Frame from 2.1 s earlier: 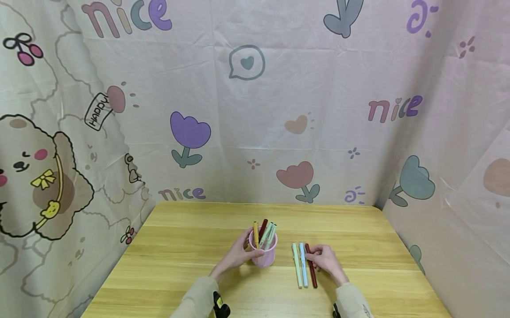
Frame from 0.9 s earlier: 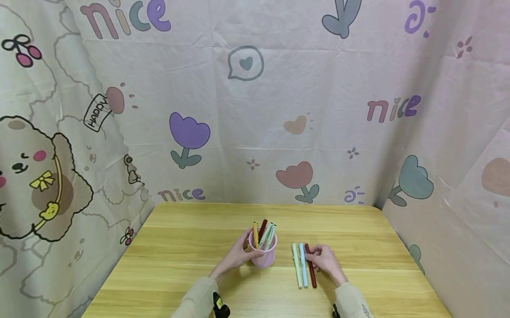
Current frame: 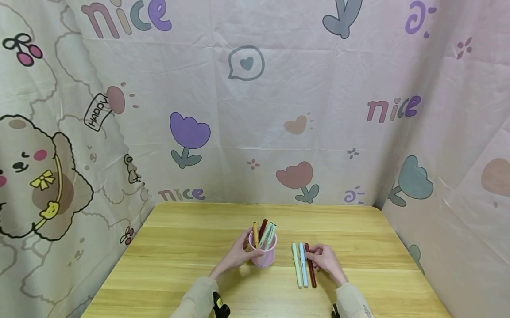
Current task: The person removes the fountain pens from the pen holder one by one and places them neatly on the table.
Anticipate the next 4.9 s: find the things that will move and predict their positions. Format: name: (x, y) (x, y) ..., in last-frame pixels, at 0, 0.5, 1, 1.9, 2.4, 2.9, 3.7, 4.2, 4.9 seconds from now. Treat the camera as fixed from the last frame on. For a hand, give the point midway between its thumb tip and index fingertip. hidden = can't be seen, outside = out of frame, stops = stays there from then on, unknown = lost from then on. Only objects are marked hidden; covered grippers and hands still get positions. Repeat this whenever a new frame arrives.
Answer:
pale green fountain pen: (270, 238) (270, 238) (270, 238) (270, 238) (270, 238) (271, 239) (280, 234) (291, 227) (311, 231)
right hand: (304, 256) (300, 246) (278, 237) (268, 236) (268, 238) (269, 240) (283, 229) (298, 224) (310, 222)

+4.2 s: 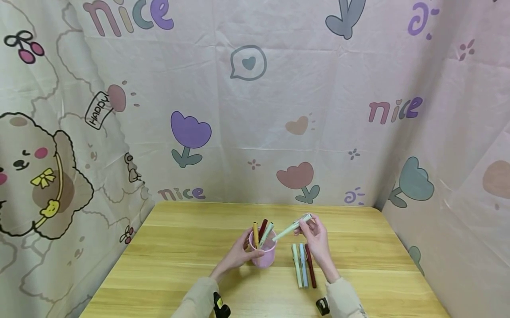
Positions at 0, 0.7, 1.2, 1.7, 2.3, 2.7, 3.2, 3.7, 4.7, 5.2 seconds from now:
pale green fountain pen: (292, 227) (312, 231) (317, 243) (320, 252) (319, 257) (319, 260) (317, 263) stops
right hand: (299, 224) (311, 222) (312, 234) (313, 244) (313, 251) (312, 254) (310, 255) stops

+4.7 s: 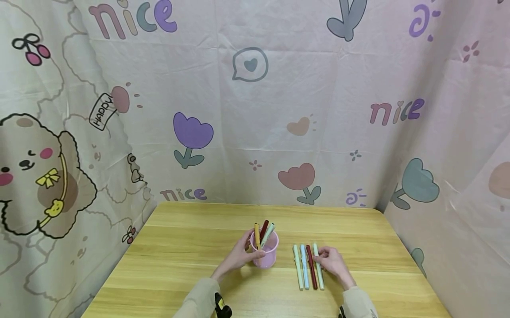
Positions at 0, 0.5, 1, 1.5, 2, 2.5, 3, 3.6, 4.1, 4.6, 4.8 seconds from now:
right hand: (312, 259) (312, 259) (312, 259) (312, 259) (313, 260) (312, 259) (312, 258) (297, 242) (272, 232) (265, 231) (265, 231)

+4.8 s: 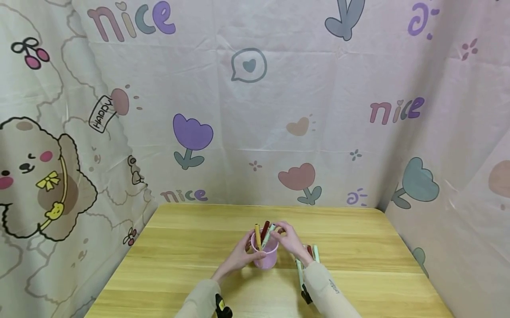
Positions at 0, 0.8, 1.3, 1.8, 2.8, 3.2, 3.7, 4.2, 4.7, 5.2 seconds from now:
pale green fountain pen: (268, 237) (273, 236) (280, 231) (295, 228) (328, 249) (332, 257) (335, 259) (333, 263) (329, 265) (327, 266)
right hand: (265, 232) (273, 231) (284, 224) (297, 222) (328, 241) (328, 246) (329, 247) (327, 250) (324, 254) (321, 256)

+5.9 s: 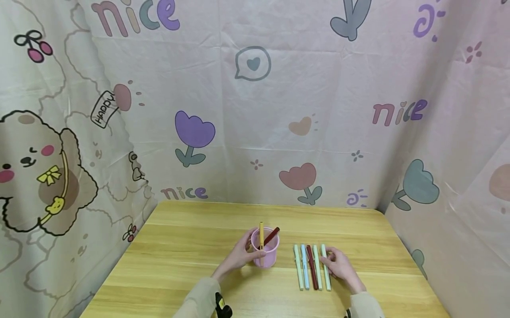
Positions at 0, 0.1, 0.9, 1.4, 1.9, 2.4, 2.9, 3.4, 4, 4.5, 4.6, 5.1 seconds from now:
right hand: (318, 257) (318, 257) (318, 258) (318, 257) (318, 257) (318, 257) (318, 257) (319, 250) (306, 242) (286, 235) (283, 234) (273, 230)

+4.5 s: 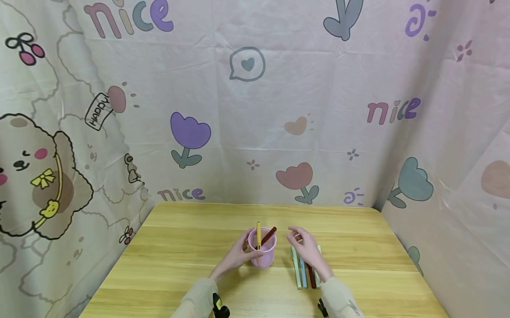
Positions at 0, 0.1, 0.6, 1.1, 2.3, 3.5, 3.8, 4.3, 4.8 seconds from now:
dark red fountain pen: (268, 237) (268, 237) (268, 237) (268, 237) (271, 234) (297, 225) (309, 230) (324, 242) (331, 247)
right hand: (283, 235) (280, 233) (269, 229) (266, 231) (273, 229) (297, 223) (308, 226) (319, 232) (323, 236)

